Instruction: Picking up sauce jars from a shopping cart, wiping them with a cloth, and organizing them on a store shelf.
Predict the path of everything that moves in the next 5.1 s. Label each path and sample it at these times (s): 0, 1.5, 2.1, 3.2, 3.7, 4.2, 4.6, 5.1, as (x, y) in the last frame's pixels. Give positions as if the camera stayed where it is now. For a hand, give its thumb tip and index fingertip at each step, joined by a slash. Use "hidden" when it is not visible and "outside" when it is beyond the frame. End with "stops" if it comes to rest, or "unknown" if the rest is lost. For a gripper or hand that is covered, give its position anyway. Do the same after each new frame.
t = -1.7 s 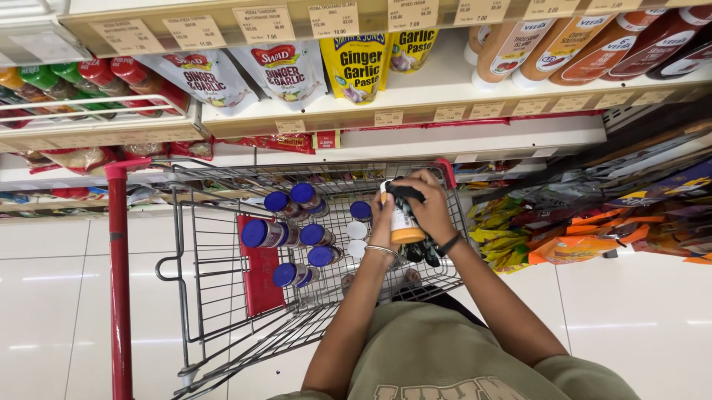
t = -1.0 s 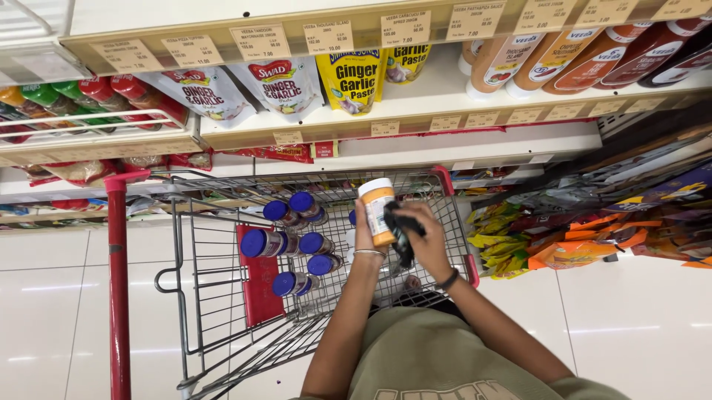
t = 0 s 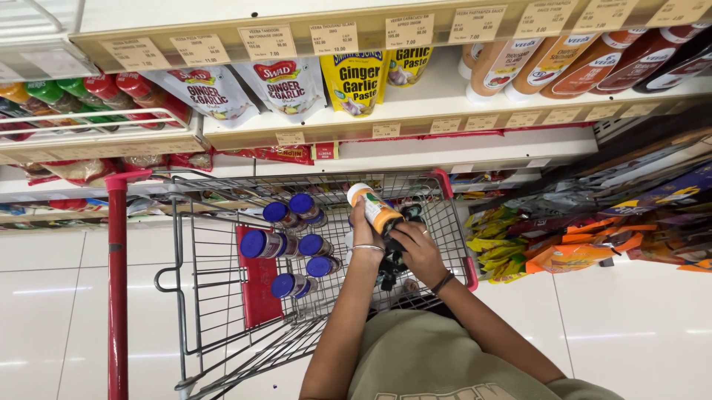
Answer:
white-lidded sandwich spread jar, green label: (375, 209) (407, 221) (440, 213) (392, 209) (401, 214) (398, 213) (396, 206) (378, 176)
black patterned cloth: (396, 249) (436, 224) (414, 203) (443, 200) stops
left hand: (357, 197)/(374, 196) (408, 205)/(405, 202) (450, 199)/(433, 198) (372, 202)/(362, 177) (376, 210)/(369, 183) (375, 210)/(369, 184) (376, 210)/(377, 193) (363, 191)/(360, 167)
right hand: (405, 245)/(392, 231) (440, 199)/(447, 190) (457, 218)/(455, 205) (418, 207)/(405, 194) (428, 208)/(408, 204) (426, 209)/(407, 201) (423, 205)/(406, 189) (393, 198)/(398, 169)

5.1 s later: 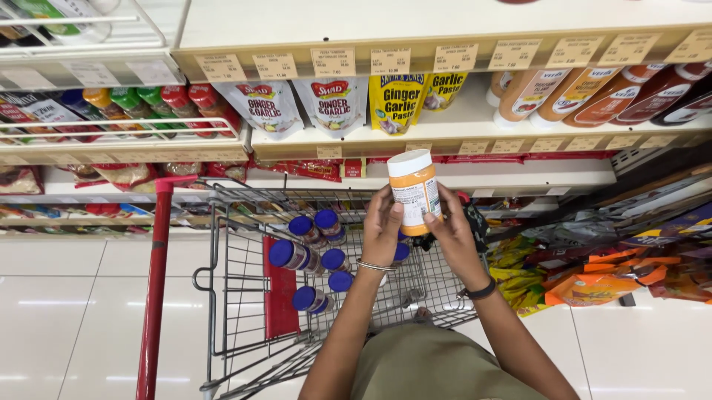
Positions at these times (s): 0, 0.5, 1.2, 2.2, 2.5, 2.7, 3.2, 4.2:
white-lidded sandwich spread jar, green label: (415, 193) (410, 140) outside outside outside outside outside outside
left hand: (401, 206)/(397, 185) (387, 154)/(380, 136) (429, 3)/outside outside outside outside outside outside
right hand: (429, 213)/(432, 188) (405, 187)/(426, 136) (436, 16)/outside (442, 22)/outside (461, 18)/outside (460, 17)/outside outside outside

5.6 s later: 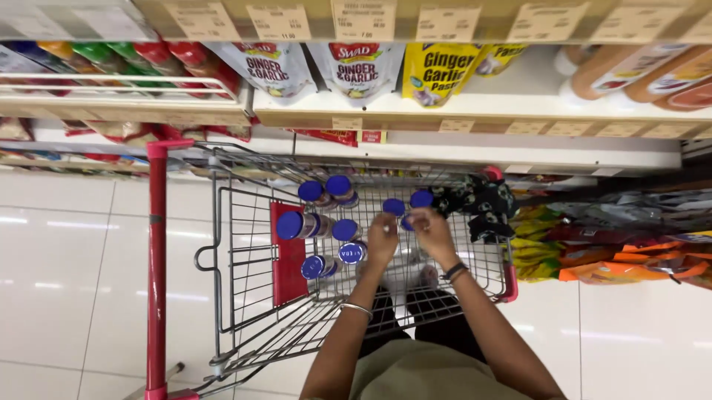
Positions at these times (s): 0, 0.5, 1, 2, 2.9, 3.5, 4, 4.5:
white-lidded sandwich spread jar, red label: hidden (391, 261) (419, 240) (437, 217) (434, 211) (439, 209) (438, 209) (448, 215)
black patterned cloth: (478, 206) (478, 206) (478, 206) (449, 198) (450, 204) (453, 224) (446, 215) (458, 210)
left hand: (392, 224)/(394, 217) (398, 275)/(382, 251) (410, 254)/(405, 231) (416, 189)/(421, 173) (443, 217)/(422, 187) (420, 186)/(424, 182) (420, 184)/(438, 185) (425, 188)/(445, 192)
right hand: (411, 220)/(410, 213) (395, 273)/(396, 248) (425, 250)/(423, 231) (454, 215)/(441, 196) (454, 199)/(436, 189) (454, 186)/(457, 164) (448, 201)/(440, 180) (459, 202)/(448, 184)

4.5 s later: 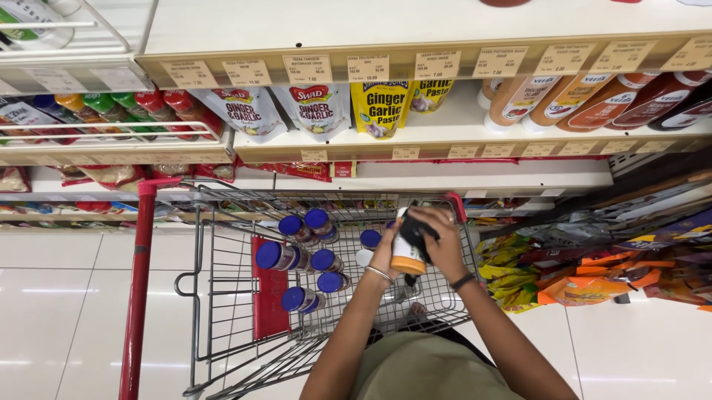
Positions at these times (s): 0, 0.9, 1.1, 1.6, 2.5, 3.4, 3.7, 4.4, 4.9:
white-lidded sandwich spread jar, red label: (408, 242) (388, 229) (387, 228) (400, 237) (408, 259) (437, 225) (452, 239) (425, 220) (404, 101)
black patterned cloth: (417, 238) (411, 267) (410, 266) (423, 246) (430, 260) (475, 219) (452, 210) (437, 218) (437, 218)
left hand: (391, 223)/(411, 227) (374, 218)/(379, 218) (373, 218)/(381, 216) (381, 221)/(396, 216) (422, 265)/(416, 230) (447, 213)/(437, 200) (463, 228)/(447, 219) (405, 202)/(413, 210) (393, 134)/(380, 103)
right hand: (420, 232)/(406, 215) (422, 259)/(412, 243) (419, 257)/(410, 242) (426, 237)/(421, 220) (419, 231)/(410, 218) (483, 198)/(496, 186) (469, 241)/(464, 228) (441, 214)/(428, 219) (423, 142)/(427, 99)

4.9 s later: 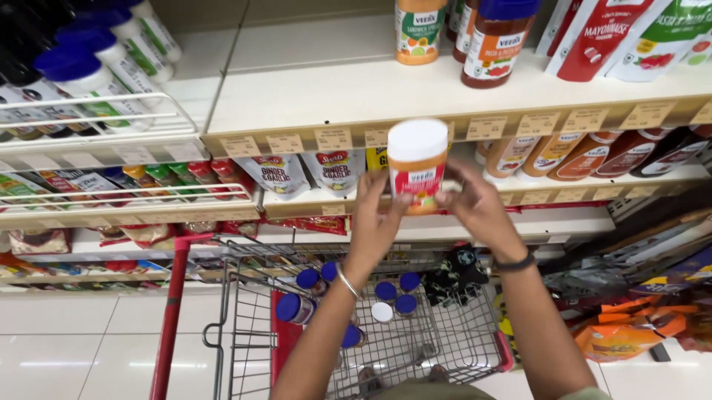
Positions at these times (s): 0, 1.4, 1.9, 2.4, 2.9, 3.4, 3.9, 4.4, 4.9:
white-lidded sandwich spread jar, red label: (417, 167) (425, 45) (409, 96) stops
white-lidded sandwich spread jar, red label: (382, 312) (382, 312) (382, 312) (382, 312) (378, 327) (402, 304) (398, 283) (414, 291) (411, 301)
black patterned cloth: (456, 276) (456, 276) (456, 276) (456, 276) (456, 276) (456, 276) (449, 281) (450, 278) (436, 279)
left hand: (410, 193)/(397, 169) (411, 78)/(390, 12) (408, 76)/(391, 31) (373, 329)/(372, 315) (369, 332)/(370, 328) (406, 330)/(391, 292) (410, 294)/(390, 277) (419, 304)/(409, 278) (426, 302)/(407, 283)
right hand: (436, 199)/(436, 164) (432, 70)/(431, 29) (438, 78)/(449, 39) (394, 322)/(392, 311) (380, 334)/(381, 313) (409, 316)/(406, 287) (471, 283)/(477, 279) (426, 288)/(427, 276) (438, 273)/(444, 259)

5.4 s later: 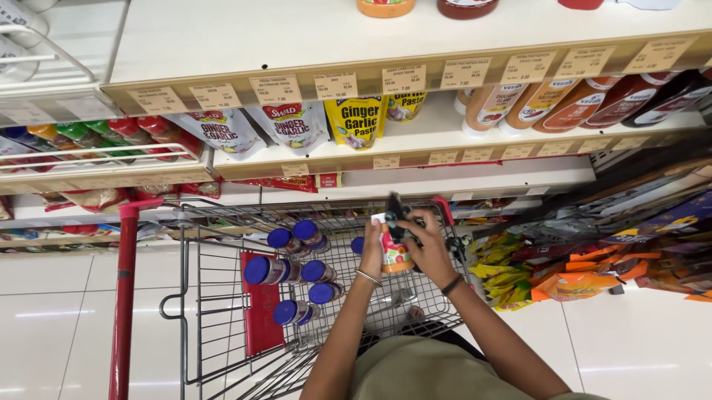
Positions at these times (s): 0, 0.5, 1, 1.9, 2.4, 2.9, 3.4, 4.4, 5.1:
white-lidded sandwich spread jar, red label: (393, 243) (392, 236) (395, 230) (378, 225) (385, 220) (379, 230) (431, 214) (422, 211) outside
black patterned cloth: (405, 222) (410, 214) (410, 232) (405, 247) (406, 257) (420, 244) (455, 211) (442, 215) (442, 215)
left hand: (373, 220)/(385, 221) (366, 215)/(376, 214) (391, 217)/(388, 216) (375, 222)/(364, 208) (391, 228)/(377, 211) (378, 229)/(376, 217) (427, 218)/(418, 206) (401, 218)/(391, 197) (386, 43)/outside
right hand: (407, 242)/(395, 226) (402, 218)/(406, 205) (405, 212)/(411, 199) (407, 234)/(407, 229) (423, 230)/(421, 226) (426, 223)/(427, 211) (469, 209)/(474, 197) (420, 237)/(424, 207) (398, 42)/outside

